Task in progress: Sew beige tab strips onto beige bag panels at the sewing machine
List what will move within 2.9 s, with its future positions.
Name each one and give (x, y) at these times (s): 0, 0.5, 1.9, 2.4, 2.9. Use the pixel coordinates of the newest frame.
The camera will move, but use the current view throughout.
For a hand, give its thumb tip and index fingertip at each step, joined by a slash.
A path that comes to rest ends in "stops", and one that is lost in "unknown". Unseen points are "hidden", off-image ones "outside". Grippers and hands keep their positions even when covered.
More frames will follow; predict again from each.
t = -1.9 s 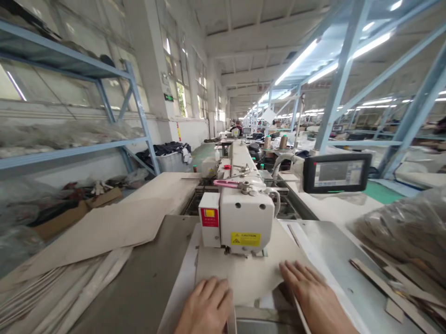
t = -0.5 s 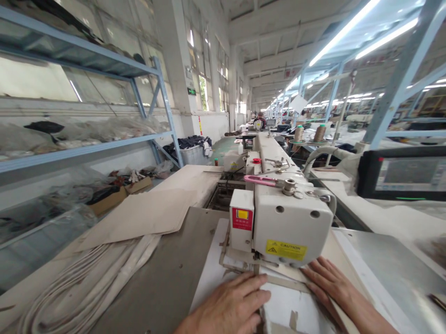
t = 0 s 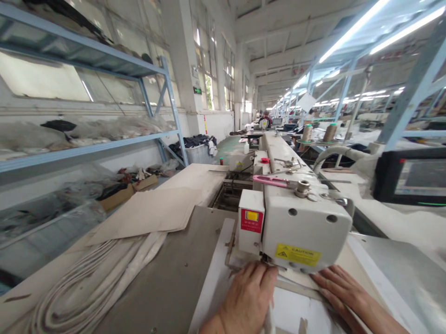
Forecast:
left hand: (267, 286)/(272, 277) (258, 293)/(260, 275) (250, 293)/(265, 272) unknown
right hand: (321, 293)/(308, 276) (320, 294)/(303, 277) (341, 331)/(319, 287) (334, 318)/(324, 284) (342, 321)/(335, 284)

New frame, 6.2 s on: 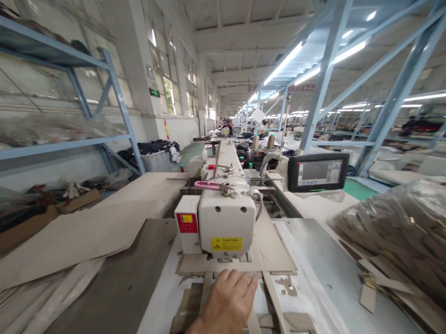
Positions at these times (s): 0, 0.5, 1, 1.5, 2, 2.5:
left hand: (248, 293)/(258, 280) (235, 289)/(248, 271) (232, 283)/(242, 269) (232, 295)/(242, 273) (229, 292)/(241, 272) (226, 293)/(239, 283)

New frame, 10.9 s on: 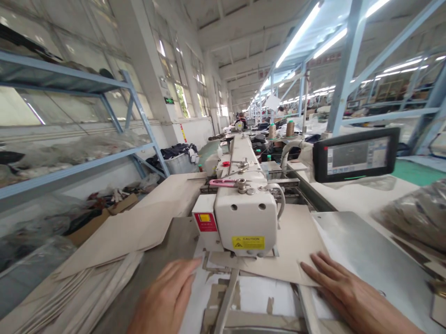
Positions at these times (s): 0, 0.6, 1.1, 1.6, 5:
beige bag panel: (279, 252) (265, 262) (264, 262) (259, 260) (274, 254)
left hand: (192, 288)/(211, 267) (224, 304)/(241, 274) (216, 282)/(232, 266) (215, 270)/(230, 266) unknown
right hand: (322, 285)/(302, 266) (308, 264)/(290, 251) (306, 269)/(287, 256) (314, 272)/(291, 258) outside

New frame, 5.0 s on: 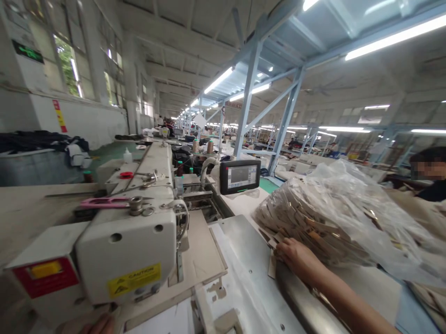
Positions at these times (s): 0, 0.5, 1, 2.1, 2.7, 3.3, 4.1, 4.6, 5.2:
beige bag panel: (178, 269) (178, 269) (178, 269) (178, 278) (176, 280) (179, 280) (176, 279) (172, 286) (174, 289)
beige tab strip with metal ring: (275, 245) (208, 319) (167, 326) (171, 309) outside outside outside outside outside
right hand: (283, 252)/(277, 255) (247, 328)/(223, 295) outside/(180, 318) (171, 305)/(166, 313) (171, 313)/(161, 315) (168, 316)/(160, 305) (174, 319)/(155, 308) (174, 325)/(152, 314) (176, 329)/(153, 320)

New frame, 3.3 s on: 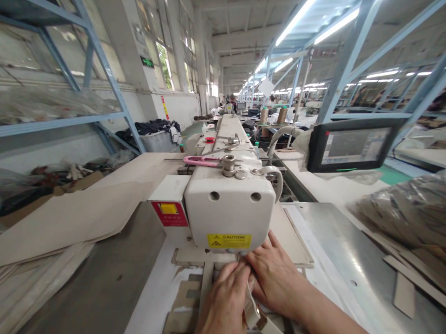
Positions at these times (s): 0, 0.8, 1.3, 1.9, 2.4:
beige bag panel: (258, 250) (256, 248) (251, 253) (252, 255) (246, 253)
beige tab strip with metal ring: (251, 302) (248, 300) (242, 313) (243, 310) (233, 308)
left hand: (240, 293)/(254, 266) (238, 293)/(253, 274) (236, 311)/(248, 276) (234, 311)/(246, 281) (228, 313)/(242, 282)
right hand: (248, 276)/(239, 262) (254, 282)/(236, 263) (254, 287)/(234, 267) (256, 292)/(235, 272) (290, 302)/(262, 272)

